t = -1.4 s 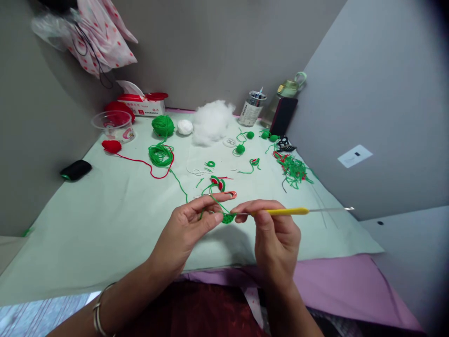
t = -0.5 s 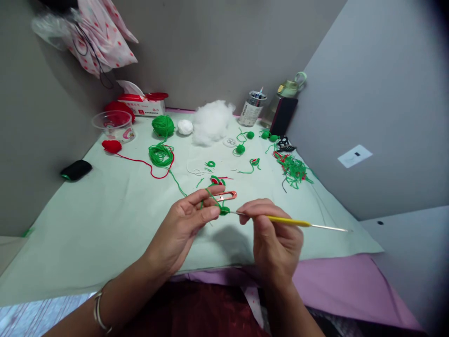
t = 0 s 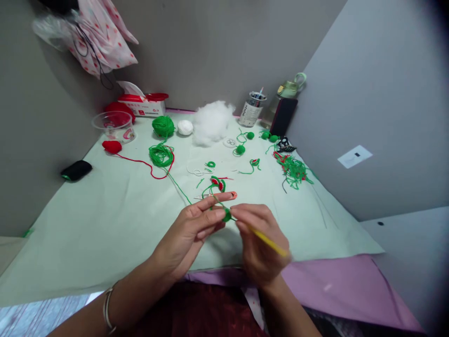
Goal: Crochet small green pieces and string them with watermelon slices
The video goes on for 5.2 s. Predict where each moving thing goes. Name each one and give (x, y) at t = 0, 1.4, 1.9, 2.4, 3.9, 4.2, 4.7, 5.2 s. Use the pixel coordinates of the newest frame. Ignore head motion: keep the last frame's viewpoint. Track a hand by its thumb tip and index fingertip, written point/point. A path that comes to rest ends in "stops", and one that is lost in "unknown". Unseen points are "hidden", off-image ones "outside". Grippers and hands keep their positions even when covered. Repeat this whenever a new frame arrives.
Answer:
yellow-handled crochet hook: (268, 242) (270, 208) (283, 208) (270, 253) (287, 221) (284, 216) (276, 208) (291, 247)
left hand: (228, 207)/(231, 193) (231, 208)/(234, 194) (227, 207)/(233, 196) (230, 213)/(224, 185) (225, 204)/(226, 186) (226, 208)/(221, 183) (231, 212)/(231, 193) (231, 210)/(230, 193)
right hand: (240, 220)/(233, 213) (253, 204)/(245, 205) (263, 207)/(249, 207) (237, 228)/(228, 220) (255, 214)/(246, 211) (256, 209)/(247, 208) (259, 208)/(248, 211) (256, 221)/(245, 215)

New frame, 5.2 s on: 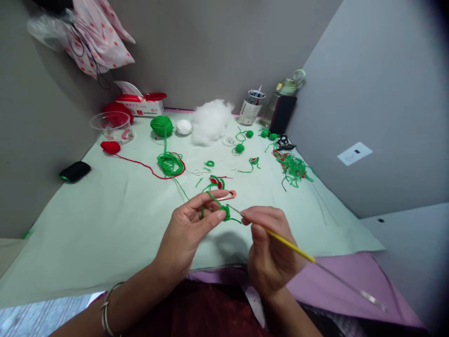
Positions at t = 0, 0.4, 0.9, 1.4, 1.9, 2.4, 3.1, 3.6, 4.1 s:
yellow-handled crochet hook: (289, 245) (282, 226) (248, 247) (279, 208) (284, 263) (280, 267) (291, 232) (270, 247) (264, 249)
left hand: (230, 210)/(229, 192) (232, 212)/(217, 180) (230, 211)/(210, 176) (226, 207)/(219, 182) (225, 211)/(210, 177) (225, 212)/(209, 180) (225, 209)/(221, 184) (229, 208)/(229, 190) (234, 213)/(231, 191)
right hand: (254, 220)/(244, 214) (255, 215)/(246, 211) (235, 220)/(226, 210) (261, 206)/(249, 207) (245, 238)/(234, 228) (242, 235)/(231, 228) (255, 220)/(244, 215) (241, 222)/(232, 215) (235, 221)/(226, 214)

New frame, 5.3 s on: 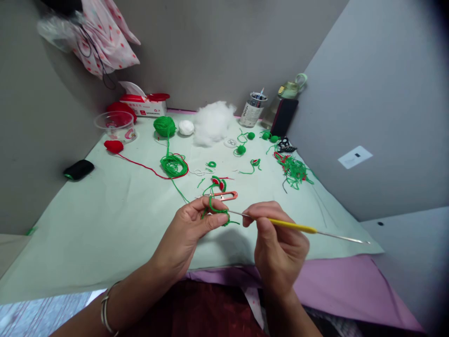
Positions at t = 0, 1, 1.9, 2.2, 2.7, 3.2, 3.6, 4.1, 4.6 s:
yellow-handled crochet hook: (290, 226) (284, 214) (280, 255) (280, 250) (285, 239) (285, 230) (286, 239) (278, 232) (283, 219)
left hand: (232, 213)/(225, 211) (235, 217)/(224, 214) (229, 212)/(219, 210) (233, 213)/(224, 206) (232, 213)/(223, 205) (230, 213)/(222, 211) (231, 213)/(220, 213) (235, 214)/(231, 194) (231, 212)/(231, 193)
right hand: (259, 215)/(249, 214) (260, 212)/(251, 214) (244, 229)/(234, 222) (244, 226)/(237, 221) (252, 222)/(244, 219) (257, 219)/(249, 218) (254, 223)/(243, 221) (240, 222)/(231, 217) (256, 212)/(248, 212)

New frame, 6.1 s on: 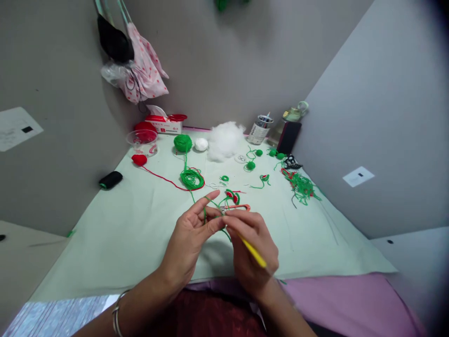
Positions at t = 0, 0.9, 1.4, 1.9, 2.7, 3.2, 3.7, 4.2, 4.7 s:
yellow-handled crochet hook: (254, 253) (265, 229) (262, 218) (273, 225) (276, 250) (275, 245) (274, 231) (267, 214) (268, 215)
left hand: (227, 214)/(221, 191) (228, 225)/(222, 196) (222, 216)/(224, 201) (221, 214)/(225, 204) (223, 220)/(223, 204) (226, 214)/(225, 196) (234, 222)/(226, 193) (232, 230)/(238, 208) (233, 233)/(240, 207)
right hand: (230, 228)/(223, 219) (238, 220)/(228, 216) (245, 213)/(236, 213) (252, 221)/(240, 219) (239, 233)/(227, 231) (243, 229)/(233, 223) (247, 223)/(237, 221) (260, 211)/(252, 218) (260, 213)/(251, 219)

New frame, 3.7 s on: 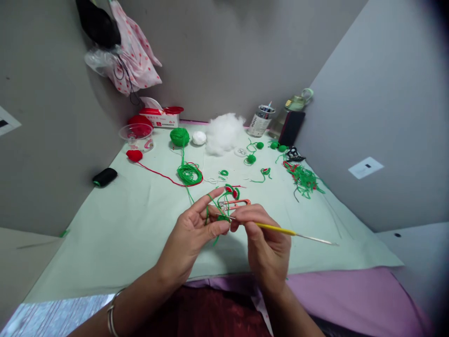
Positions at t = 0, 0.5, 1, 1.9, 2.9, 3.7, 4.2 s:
yellow-handled crochet hook: (277, 229) (269, 210) (270, 212) (278, 215) (288, 229) (273, 230) (279, 223)
small green crochet piece: (224, 221) (226, 228) (225, 231) (225, 229) (223, 217) (231, 221) (234, 223)
left hand: (232, 220)/(225, 188) (231, 229)/(237, 204) (232, 232)/(239, 203) (230, 230)/(237, 204) (234, 208)/(232, 190) (238, 211)/(232, 188) (240, 210)/(231, 184)
right hand: (247, 220)/(236, 219) (261, 208)/(252, 215) (261, 209)/(251, 216) (269, 213)/(258, 218) (250, 217)/(242, 212) (246, 215)/(238, 211) (246, 210)/(238, 206)

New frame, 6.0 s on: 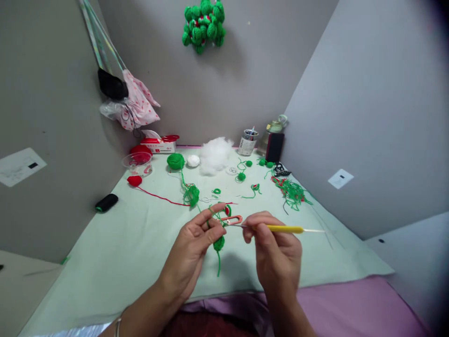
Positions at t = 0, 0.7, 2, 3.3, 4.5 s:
yellow-handled crochet hook: (282, 228) (263, 241) (268, 228) (246, 255) (245, 258)
right hand: (250, 227)/(239, 226) (233, 228)/(223, 223) (247, 222)/(236, 222) (232, 230)/(224, 222) (238, 228)/(230, 222)

